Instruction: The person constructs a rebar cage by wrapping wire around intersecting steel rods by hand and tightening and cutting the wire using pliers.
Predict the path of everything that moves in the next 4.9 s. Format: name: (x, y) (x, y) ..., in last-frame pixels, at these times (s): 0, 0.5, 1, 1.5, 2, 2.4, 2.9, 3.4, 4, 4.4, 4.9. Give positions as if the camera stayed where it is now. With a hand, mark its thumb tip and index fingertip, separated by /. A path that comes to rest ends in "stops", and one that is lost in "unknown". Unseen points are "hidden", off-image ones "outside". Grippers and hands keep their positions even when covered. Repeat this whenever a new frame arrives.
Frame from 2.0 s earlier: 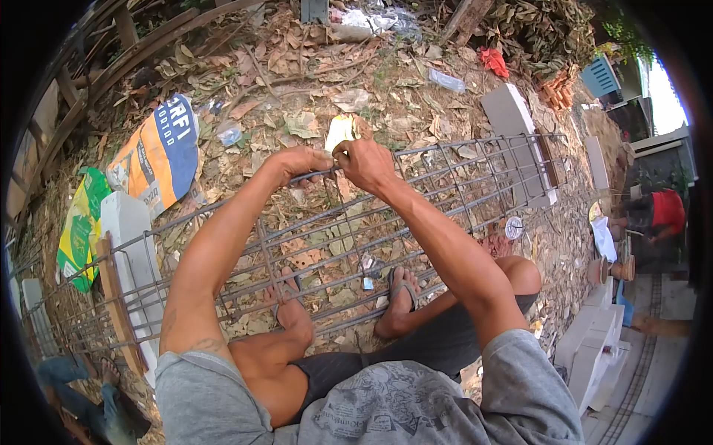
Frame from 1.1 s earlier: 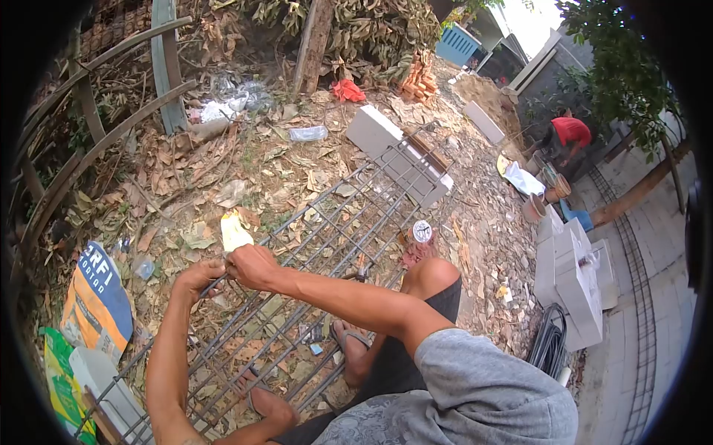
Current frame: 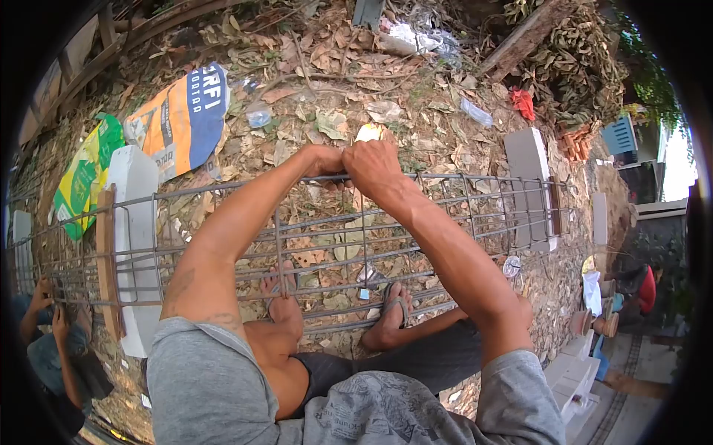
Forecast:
thin tie wire: (360, 175) (360, 180) (347, 187) (351, 184) (347, 180) (346, 182) (345, 183) (341, 184) (338, 186) (343, 174) (349, 160)
left hand: (356, 170)/(352, 181) (357, 169)/(354, 168) (351, 184)/(349, 172) (357, 183)/(354, 171) (352, 182)/(352, 171) (351, 182)/(350, 171) (351, 181)/(350, 171) (351, 181)/(352, 169) (352, 180)/(351, 169) (356, 180)/(356, 168) (356, 179)/(360, 168)
right hand: (352, 165)/(357, 166) (350, 208)/(353, 209) (337, 220)/(341, 219) (333, 216)/(331, 208) (323, 199)/(324, 196) (322, 206)/(327, 198) (314, 208)/(318, 199) (314, 210)/(315, 205) (296, 213)/(311, 213) (339, 195)/(350, 195) (330, 150)/(332, 150)

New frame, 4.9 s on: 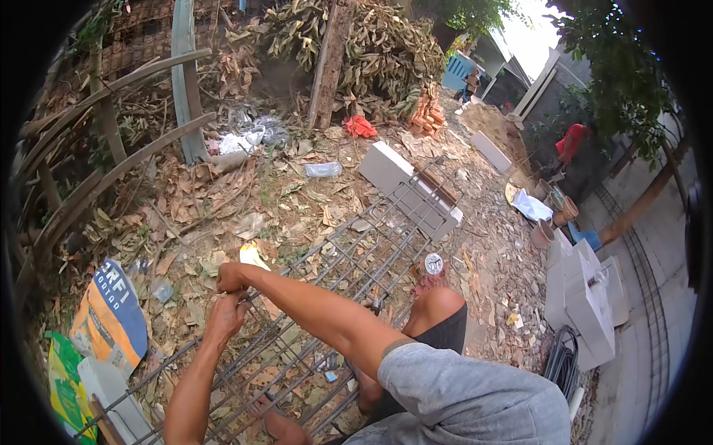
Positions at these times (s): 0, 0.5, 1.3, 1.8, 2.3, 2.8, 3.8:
rusty steel pliers: (375, 306) (375, 306) (375, 306) (375, 306) (375, 306) (374, 304) (240, 271)
right hand: (220, 293)/(223, 291) (227, 263)/(230, 268) (247, 295)/(250, 290) (252, 301)/(250, 289) (368, 297)/(368, 280) (386, 299)/(393, 292) (260, 257)/(245, 257)

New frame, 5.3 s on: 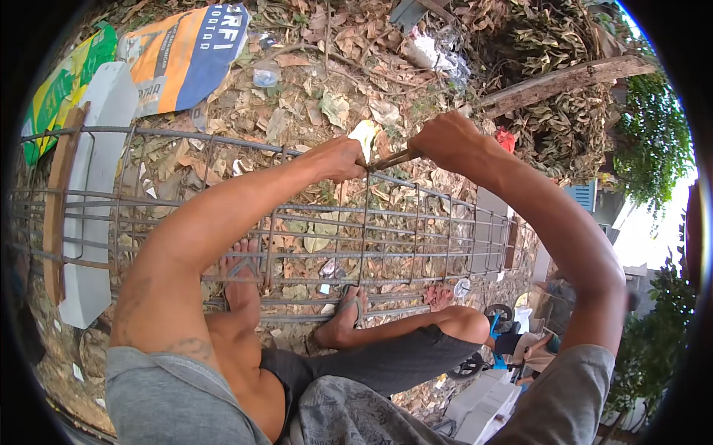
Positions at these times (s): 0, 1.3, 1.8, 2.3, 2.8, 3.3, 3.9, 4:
rusty steel pliers: (399, 158) (403, 165) (403, 165) (401, 163) (404, 166) (408, 163) (406, 175) (407, 178)
right hand: (426, 148)/(427, 151) (436, 171)/(428, 146) (421, 163)/(445, 172) (431, 176)/(439, 150) (443, 174)/(434, 153) (447, 166)/(439, 135) (439, 178)/(443, 178) (445, 181)/(428, 154)

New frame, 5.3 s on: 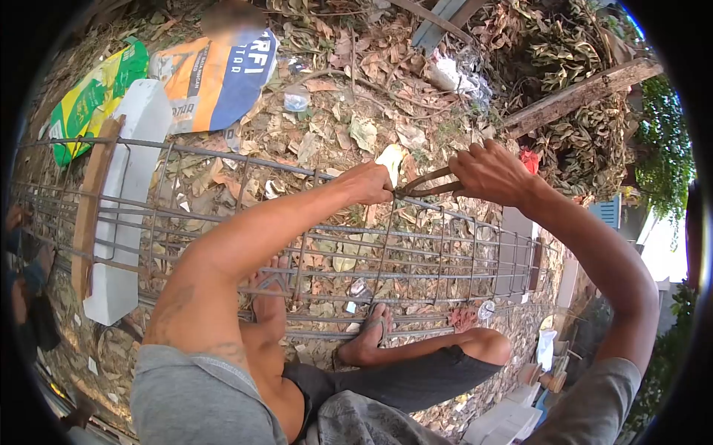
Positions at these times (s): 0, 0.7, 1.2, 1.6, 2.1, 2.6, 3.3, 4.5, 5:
rusty steel pliers: (429, 184) (455, 212) (539, 266) (498, 280) (439, 299) stops
thin tie wire: (394, 192) (443, 208) (435, 89) (453, 180) hidden hidden hidden hidden hidden
left hand: (387, 198)/(387, 194) (442, 214)/(450, 207) (438, 96)/(428, 105) (456, 193)/(451, 196) (483, 256)/(467, 254) (452, 263)/(441, 262) (468, 269)/(457, 268) (485, 318)/(474, 314) (443, 310)/(460, 270)
right hand: (454, 186)/(464, 166) (466, 223)/(452, 216) (534, 310)/(534, 276) (504, 286)/(495, 279) (501, 298)/(512, 285) outside outside (515, 325)/(517, 305) (494, 309)/(491, 301)

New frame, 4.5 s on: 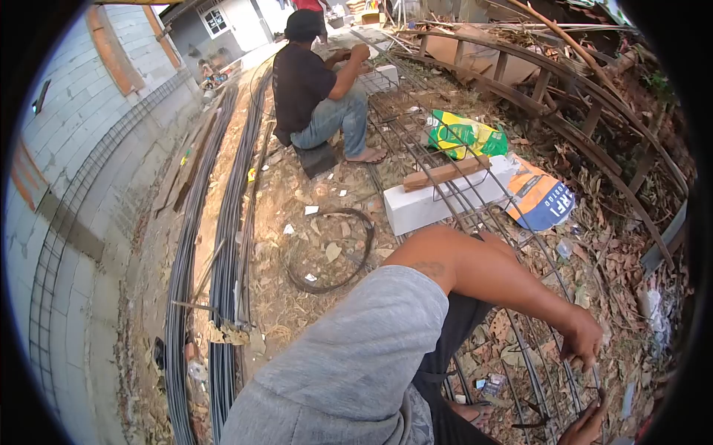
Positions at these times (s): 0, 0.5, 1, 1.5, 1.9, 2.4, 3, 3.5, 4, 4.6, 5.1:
thin tie wire: hidden hidden (586, 319) (577, 315) (578, 313) (526, 359) (528, 361) (528, 362) (564, 336) (533, 353) (527, 358)
left hand: (587, 368)/(579, 373) (564, 360)/(586, 351) (585, 318)/(586, 314) (581, 310)/(576, 306) (577, 310)/(571, 301) (524, 360)/(524, 354) (526, 359)/(525, 354) (525, 361)/(524, 354) (551, 339)/(548, 334) (523, 358)/(522, 355) (524, 357)/(518, 356)
right hand: (596, 399)/(604, 389) (586, 394)/(588, 387) (608, 399)/(610, 395) (610, 409)/(612, 404) (610, 413)/(612, 407) (609, 408)/(614, 397) (596, 392)/(601, 385) (585, 380)/(587, 374) (576, 350)/(573, 347) (537, 361)/(538, 361) (530, 360)/(531, 366)

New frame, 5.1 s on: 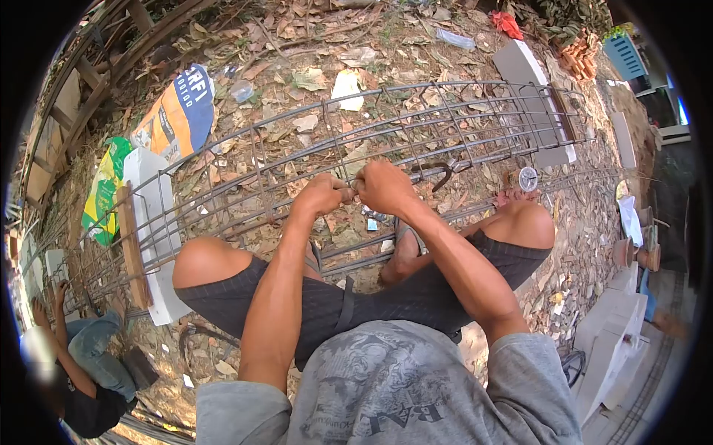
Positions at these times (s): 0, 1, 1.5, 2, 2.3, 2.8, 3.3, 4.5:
thin tie wire: (353, 189) (357, 199) (361, 217) (342, 207) (340, 202) (351, 197) (319, 191) (354, 201)
right hand: (358, 191)/(365, 187) (355, 202)/(355, 205) (368, 245)/(366, 226) (333, 221)/(331, 214) (332, 220)/(331, 217) (362, 206)/(369, 210) (324, 179)/(335, 182) (362, 207)/(360, 203)

